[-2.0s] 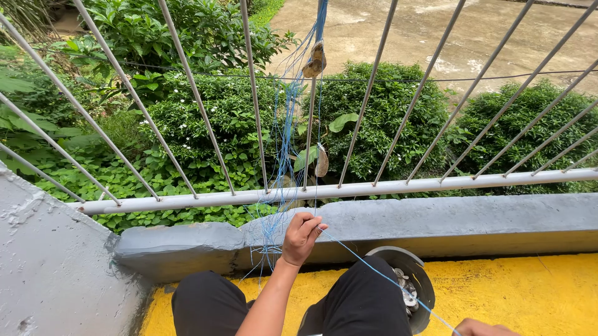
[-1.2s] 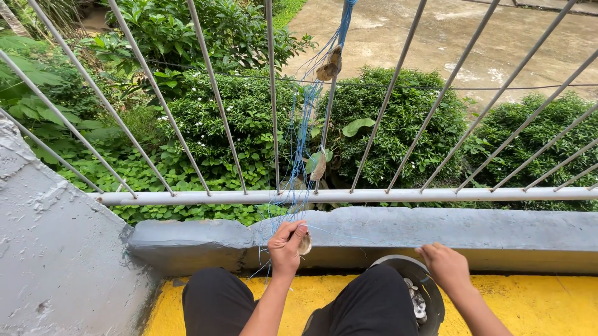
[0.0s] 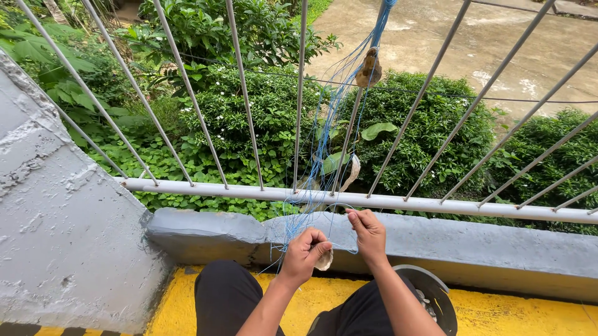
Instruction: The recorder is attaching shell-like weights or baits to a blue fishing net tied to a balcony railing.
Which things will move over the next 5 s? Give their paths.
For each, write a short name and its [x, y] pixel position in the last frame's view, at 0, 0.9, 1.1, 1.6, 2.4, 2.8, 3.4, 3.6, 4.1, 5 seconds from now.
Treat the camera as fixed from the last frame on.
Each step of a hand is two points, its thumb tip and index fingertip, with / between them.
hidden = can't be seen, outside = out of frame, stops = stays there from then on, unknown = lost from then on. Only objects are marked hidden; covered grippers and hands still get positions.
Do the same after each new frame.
blue fishing line: [336, 207] [335, 234] [342, 225] [343, 218] [343, 215] [342, 215] [338, 214] [342, 213] stops
small tan oyster shell: [323, 259] [326, 265] [326, 260] [323, 256] [326, 257] [327, 259] [323, 255] [324, 256] [320, 253] [312, 247]
left hand: [331, 244]/[325, 244] [328, 246]/[322, 245] [327, 243]/[322, 243] [322, 240]/[320, 242] [325, 239]/[324, 241] [327, 241]/[325, 242] [319, 238]/[320, 238] [319, 238]/[319, 238] [314, 236]/[313, 237] [307, 227]/[310, 229]
right hand: [349, 215]/[346, 210] [320, 230]/[316, 230] [336, 214]/[329, 215] [340, 205]/[330, 207] [337, 202]/[331, 197] [332, 203]/[328, 198] [330, 202]/[324, 199] [336, 200]/[332, 196] [335, 204]/[329, 199] [344, 208]/[336, 206]

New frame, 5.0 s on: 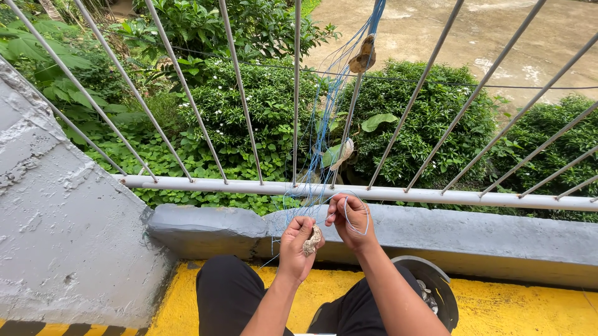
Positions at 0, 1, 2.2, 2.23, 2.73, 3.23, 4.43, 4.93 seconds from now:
blue fishing line: [344, 207] [331, 205] [336, 210] [336, 209] [341, 211] [339, 212] [385, 255] [363, 260]
small tan oyster shell: [312, 241] [314, 241] [330, 246] [331, 246] [337, 247] hidden [365, 250] [360, 246]
left hand: [306, 221]/[310, 223] [307, 221]/[313, 219] [335, 234]/[333, 224] [334, 232]/[333, 225] [338, 230]/[338, 226] [337, 229]/[339, 225] [374, 235]/[373, 220] [364, 238]/[375, 231]
right hand: [344, 202]/[336, 199] [325, 215]/[326, 204] [327, 238]/[333, 226] [330, 236]/[334, 227] [340, 231]/[344, 228] [337, 230]/[343, 229] unknown

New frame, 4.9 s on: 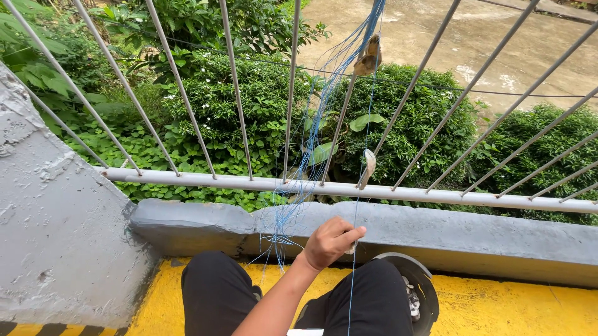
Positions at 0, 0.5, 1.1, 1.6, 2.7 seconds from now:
blue fishing line: [354, 261] [354, 262] [354, 246] [344, 258] [340, 266]
small tan oyster shell: [351, 247] [346, 252] [350, 251] [342, 258] [344, 248]
left hand: [355, 239]/[366, 232] [355, 239]/[358, 232] [350, 244]/[358, 232] [346, 249]/[358, 235] [338, 245]/[349, 232]

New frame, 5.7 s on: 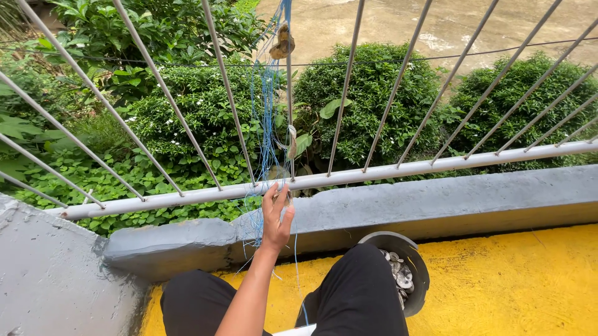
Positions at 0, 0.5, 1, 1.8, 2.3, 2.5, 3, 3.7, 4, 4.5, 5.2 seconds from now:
blue fishing line: [296, 247] [292, 247] [282, 253] [293, 230] [298, 221] [295, 224] [296, 223] [298, 231] [315, 229] [313, 219] [313, 227]
small tan oyster shell: [288, 199] [298, 168] stops
white oyster shell: hidden hidden hidden hidden hidden [401, 247] [412, 234] [400, 244] [352, 226] [303, 241] [276, 235]
left hand: [291, 208]/[290, 187] [300, 261]/[299, 275] [284, 268]/[283, 269] [298, 237]/[295, 233] [304, 229]/[301, 225] [302, 231]/[300, 228] [303, 230]/[301, 224] [304, 238]/[301, 233] [312, 236]/[311, 233] [296, 253]/[297, 250] [263, 226]/[265, 227]

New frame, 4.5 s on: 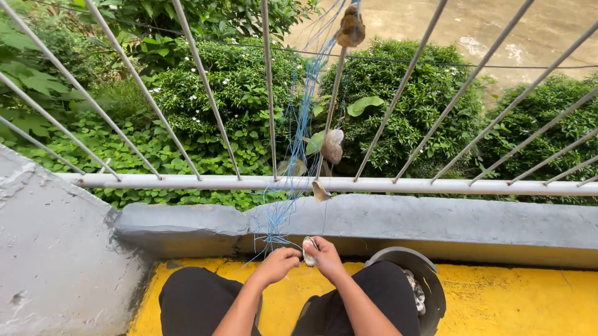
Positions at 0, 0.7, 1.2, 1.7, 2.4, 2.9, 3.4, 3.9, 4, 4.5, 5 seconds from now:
blue fishing line: [323, 229] [322, 239] [326, 231] [328, 231] [313, 259] [308, 253] [318, 242] [321, 241] [320, 241] [333, 235] [318, 236]
white oyster shell: [309, 252] [281, 241] [300, 286] [302, 289] [297, 259] [290, 249] [296, 248] [296, 250] [296, 249] [311, 250] hidden
left hand: [300, 264]/[301, 260] [268, 230]/[271, 231] [314, 276]/[298, 286] [317, 273]/[316, 285] [309, 251]/[306, 254] [301, 236]/[297, 244] [299, 244]/[302, 228] [300, 239]/[307, 235] [298, 240]/[308, 236] [313, 248]/[312, 244] [311, 247]/[309, 247]
right hand: [304, 245]/[303, 248] [294, 263]/[300, 250] [307, 247]/[309, 237] [310, 245]/[311, 234] [313, 263]/[312, 265] [308, 261]/[307, 275] [335, 232]/[328, 235] [331, 235]/[332, 227] [330, 236]/[332, 227] [326, 237]/[328, 231] [316, 244]/[319, 257]

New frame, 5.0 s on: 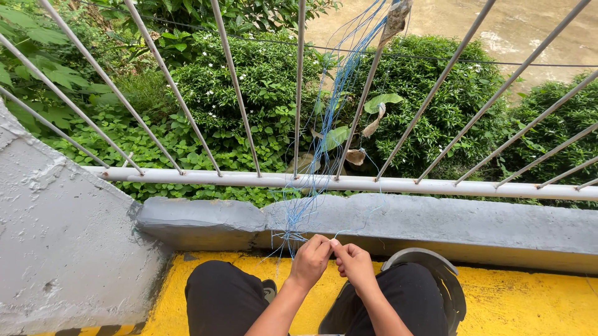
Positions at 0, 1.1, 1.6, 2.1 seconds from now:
blue fishing line: [340, 233] [342, 259] [352, 268] [341, 267]
left hand: [333, 245]/[331, 244] [338, 242]/[340, 238] [346, 260]/[349, 254] [337, 251]/[337, 245]

